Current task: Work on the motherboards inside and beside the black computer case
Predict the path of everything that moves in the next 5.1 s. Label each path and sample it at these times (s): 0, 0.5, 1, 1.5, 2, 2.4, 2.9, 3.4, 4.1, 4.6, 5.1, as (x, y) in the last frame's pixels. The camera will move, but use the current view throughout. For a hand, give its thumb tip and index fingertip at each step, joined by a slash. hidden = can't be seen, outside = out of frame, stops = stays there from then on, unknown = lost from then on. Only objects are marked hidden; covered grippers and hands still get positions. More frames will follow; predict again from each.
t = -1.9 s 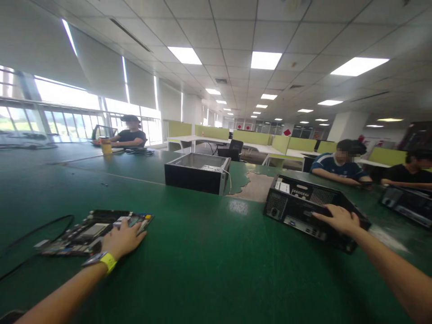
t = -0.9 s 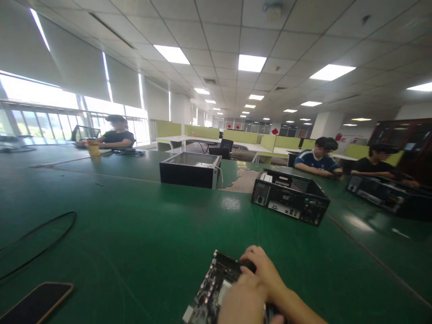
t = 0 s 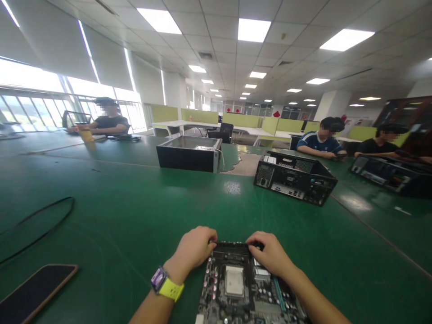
loose motherboard with silver CPU: (248, 288) (249, 289) (248, 284) (247, 284) (247, 285) (247, 286) (248, 286) (248, 285) (195, 239) (167, 214) (117, 199)
right hand: (251, 247)/(246, 247) (254, 247)/(249, 249) (254, 246)/(250, 248) (254, 248)/(249, 249) (254, 247)/(249, 250) (254, 250)/(246, 248) (254, 248)/(249, 249) (254, 249)/(245, 246) (270, 223)/(265, 222) (287, 214)/(283, 212) (284, 173)/(289, 166)

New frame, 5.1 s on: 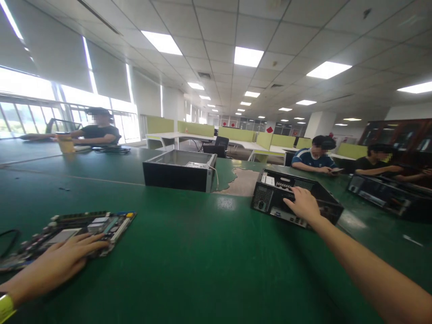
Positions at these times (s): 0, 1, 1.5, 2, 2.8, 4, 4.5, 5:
open black computer case with teal fan: (296, 198) (334, 292) outside outside outside hidden (293, 205) (288, 197)
left hand: (84, 254)/(106, 245) (266, 238)/(268, 231) outside outside outside/(268, 322) unknown
right hand: (286, 199)/(291, 190) (293, 294)/(299, 271) outside outside/(294, 315) outside/(294, 320) unknown

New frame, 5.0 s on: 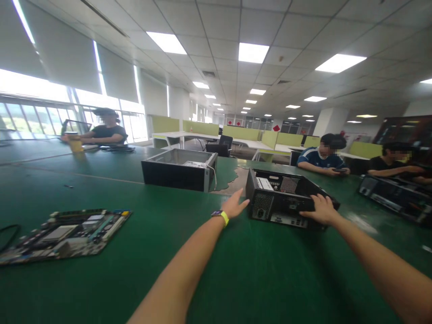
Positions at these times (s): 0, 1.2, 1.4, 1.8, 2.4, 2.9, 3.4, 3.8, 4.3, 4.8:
loose motherboard with silver CPU: (70, 234) outside outside outside outside outside outside outside (142, 282) (94, 255)
left hand: (247, 202)/(242, 189) outside/(211, 308) outside (204, 307)/(214, 274) (194, 320)/(202, 316) (194, 319)/(203, 312) outside outside (178, 301)/(196, 285) unknown
right hand: (301, 210)/(313, 196) (233, 311)/(229, 288) (249, 309)/(247, 286) (253, 322)/(249, 309) outside outside/(238, 322) (251, 305)/(244, 305) (288, 269)/(274, 264) (290, 206)/(293, 202) (281, 197)/(287, 193)

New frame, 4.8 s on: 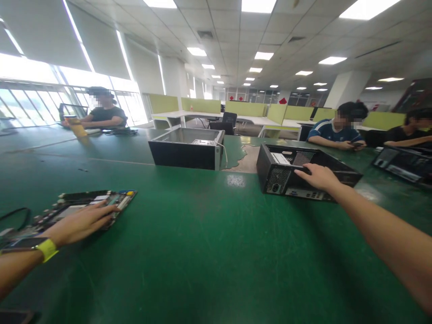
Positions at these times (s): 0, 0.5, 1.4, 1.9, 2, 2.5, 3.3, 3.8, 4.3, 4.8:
loose motherboard with silver CPU: (118, 230) (81, 213) stops
open black computer case with teal fan: (304, 174) (310, 173) (330, 184) (331, 209) (331, 214) (313, 289) (277, 279) stops
right hand: (296, 171)/(302, 167) (301, 176)/(304, 173) (307, 207)/(312, 208) (302, 238)/(309, 239) (304, 246)/(312, 246) (286, 321)/(302, 319) (290, 258)/(287, 241) (290, 247)/(284, 238) stops

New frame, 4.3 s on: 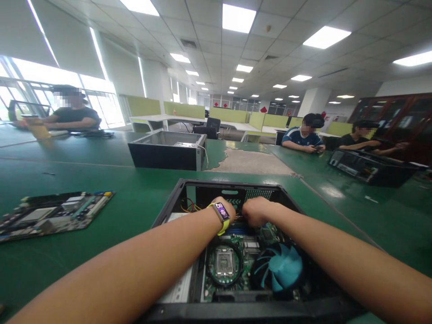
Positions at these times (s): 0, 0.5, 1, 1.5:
left hand: (226, 225)/(231, 222) (225, 230)/(231, 225) (222, 233)/(229, 226) (225, 230)/(229, 225)

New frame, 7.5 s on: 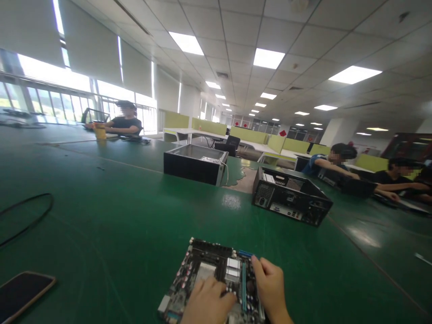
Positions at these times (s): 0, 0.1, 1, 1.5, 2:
loose motherboard with silver CPU: (216, 284) (215, 283) (220, 300) (220, 307) (220, 307)
left hand: (234, 315)/(236, 304) (234, 313)/(234, 293) (196, 261)/(193, 252) (195, 259)/(200, 261) (198, 257)/(199, 262)
right hand: (254, 259)/(261, 280) (255, 259)/(260, 278) (235, 269)/(232, 261) (236, 267)/(231, 259) (235, 268)/(230, 257)

